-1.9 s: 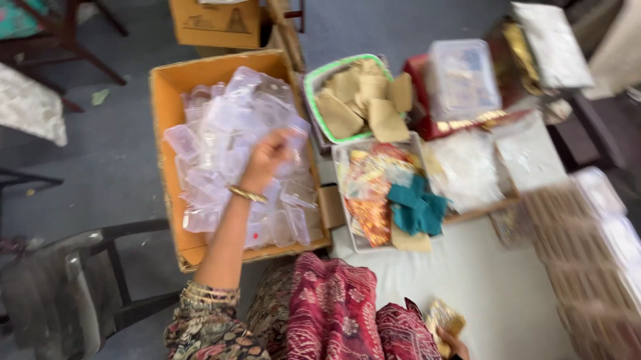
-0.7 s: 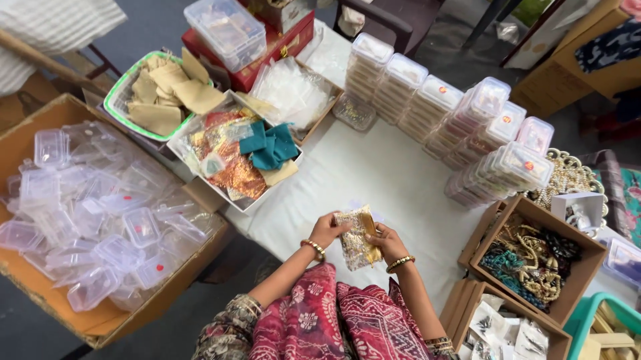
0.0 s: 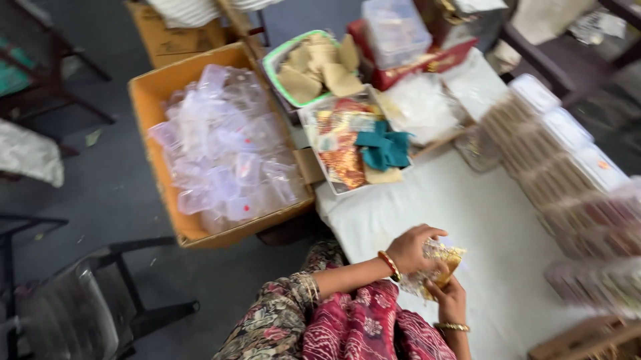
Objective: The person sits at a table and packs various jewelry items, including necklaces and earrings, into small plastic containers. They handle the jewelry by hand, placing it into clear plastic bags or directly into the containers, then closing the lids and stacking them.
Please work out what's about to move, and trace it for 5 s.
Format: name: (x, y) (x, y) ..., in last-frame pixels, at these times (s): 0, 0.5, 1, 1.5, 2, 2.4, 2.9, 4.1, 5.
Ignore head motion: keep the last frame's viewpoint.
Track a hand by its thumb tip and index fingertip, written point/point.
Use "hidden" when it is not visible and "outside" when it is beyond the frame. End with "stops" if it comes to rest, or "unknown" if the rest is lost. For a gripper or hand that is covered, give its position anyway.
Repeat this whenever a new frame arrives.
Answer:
clear packet of gold jewelry: (435, 268) (411, 247) (394, 236) (382, 226) (378, 227) (404, 244) (439, 267) (439, 312) (477, 294)
clear container with lavender hinged lid: hidden hidden hidden hidden hidden (203, 197) (211, 117) (454, 279) (449, 272)
left hand: (446, 256)/(438, 237) (402, 224)/(395, 224) (279, 188)/(283, 186) (209, 214)/(208, 203) (217, 204)/(205, 198) (203, 195)/(187, 190) (201, 128)/(188, 116) (432, 260)/(475, 273) (461, 272)/(457, 239)
right hand: (428, 282)/(432, 269) (420, 262)/(415, 240) (398, 241)/(400, 230) (386, 232)/(389, 232) (382, 233)/(385, 239) unknown

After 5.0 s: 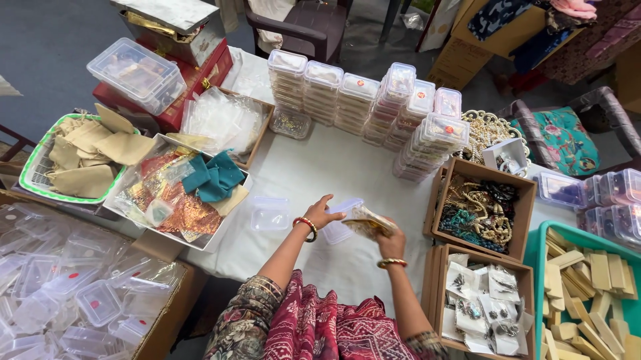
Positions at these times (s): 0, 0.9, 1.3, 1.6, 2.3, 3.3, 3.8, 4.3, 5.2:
clear packet of gold jewelry: (369, 224) (341, 220) (353, 225) (349, 229) (348, 228) (346, 218) (348, 220) stops
left hand: (345, 218)/(330, 195) (335, 241)/(347, 227) (340, 235)/(350, 218) (342, 228)/(351, 215) (336, 232)/(343, 221) (339, 245)/(345, 224) (347, 243)/(347, 221) (343, 245)/(345, 221) (326, 236)/(322, 222)
right hand: (377, 231)/(378, 218) (347, 226)/(356, 223) (362, 226)/(365, 216) (358, 221)/(357, 217) (360, 237)/(355, 218) (355, 231)/(358, 216) (371, 238)/(365, 220) (374, 246)/(365, 228) (368, 235)/(379, 206)

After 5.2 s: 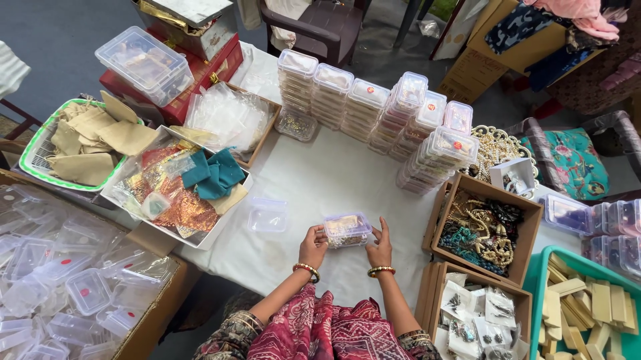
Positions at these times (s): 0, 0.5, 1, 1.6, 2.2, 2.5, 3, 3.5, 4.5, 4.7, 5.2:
left hand: (327, 243)/(323, 228) (325, 240)/(318, 224) (335, 239)/(324, 223) (335, 240)/(324, 224) (332, 244)/(323, 229) (335, 242)/(324, 231) (323, 229)/(326, 226) (334, 242)/(341, 231) (336, 220)/(336, 215) (337, 213)/(335, 210) (334, 221)/(335, 218)
right hand: (369, 245)/(382, 216) (375, 247)/(387, 223) (369, 232)/(375, 221) (369, 233)/(375, 220) (367, 235)/(370, 229) (366, 235)/(369, 228) (365, 235)/(365, 227) (356, 238)/(352, 233) (350, 239)/(353, 220) (356, 231)/(358, 215) (354, 226)/(362, 211)

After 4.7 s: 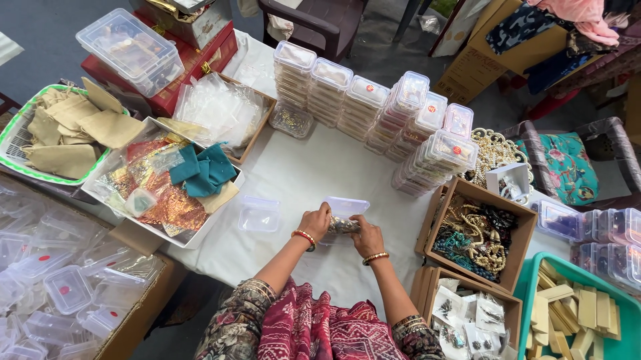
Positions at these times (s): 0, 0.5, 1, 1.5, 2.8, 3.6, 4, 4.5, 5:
clear packet of gold jewelry: (344, 225) (342, 229) (340, 235) (342, 234) (339, 230) (338, 234) (326, 160) (291, 120) (290, 115)
clear container with lavender hinged lid: (344, 223) (343, 225) (342, 229) (342, 229) (339, 230) (338, 234) (326, 160) (291, 120) (290, 115)
left hand: (330, 215)/(329, 212) (327, 223)/(328, 220) (331, 235)/(336, 223) (320, 240)/(327, 232) (325, 245)/(329, 234) (325, 249)/(313, 227) (305, 220)/(303, 208) (253, 241)/(256, 232) (270, 244)/(275, 237)
right hand: (349, 234)/(352, 218) (348, 229)/(356, 214) (352, 245)/(348, 227) (364, 245)/(358, 231) (349, 248)/(357, 236) (355, 241)/(363, 236) (343, 173)/(348, 171) (303, 133)/(312, 131) (296, 156)/(307, 148)

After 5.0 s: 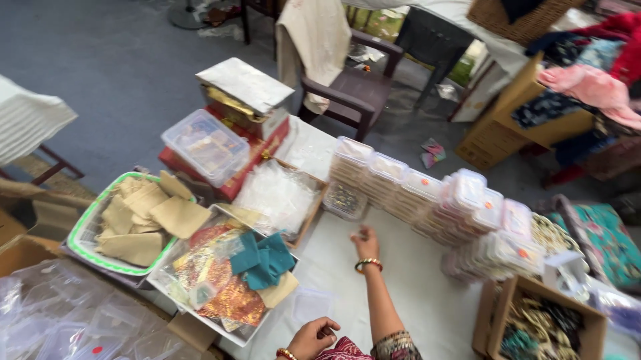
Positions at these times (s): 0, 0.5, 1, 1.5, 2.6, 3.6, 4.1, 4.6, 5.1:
dark silver multi-strand necklace: hidden hidden hidden hidden (610, 356) (512, 356) (450, 340) (432, 358) (416, 322)
left hand: (335, 339)/(338, 330) outside outside outside outside outside/(479, 353) (437, 346)/(437, 345) (447, 344)/(452, 343) (425, 325)/(426, 325)
right hand: (351, 234)/(361, 226) (440, 350)/(444, 336) outside (552, 332)/(558, 311) outside outside (488, 333)/(483, 331) (455, 330)/(445, 330) outside/(567, 355)

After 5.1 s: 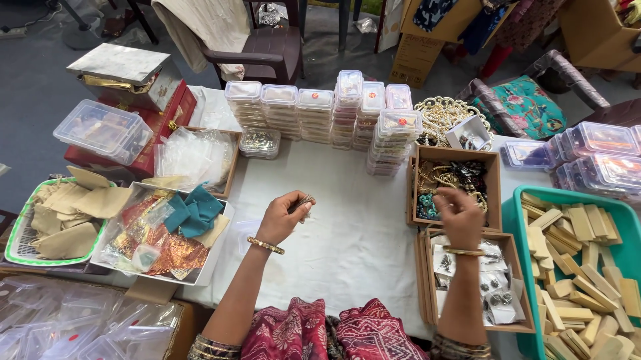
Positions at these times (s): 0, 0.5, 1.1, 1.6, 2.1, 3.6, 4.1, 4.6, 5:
dark silver multi-strand necklace: (303, 205) (328, 222) (323, 214) (327, 220) (346, 240) (321, 229) (334, 245) (329, 241) (340, 246)
left hand: (310, 204)/(314, 205) (330, 216)/(333, 216) (280, 196)/(285, 202) (280, 218)/(279, 209) (337, 225)/(350, 224) (311, 213)/(320, 215) (312, 221)/(334, 233) (317, 223)/(332, 231) (339, 242)/(339, 236)
right hand: (435, 198)/(439, 192) (371, 229)/(374, 187) (357, 226)/(356, 214) (367, 217)/(368, 211) (352, 223)/(348, 217) (335, 238)/(334, 226) (327, 247)/(329, 233) (331, 241)/(329, 220) (345, 231)/(331, 224)

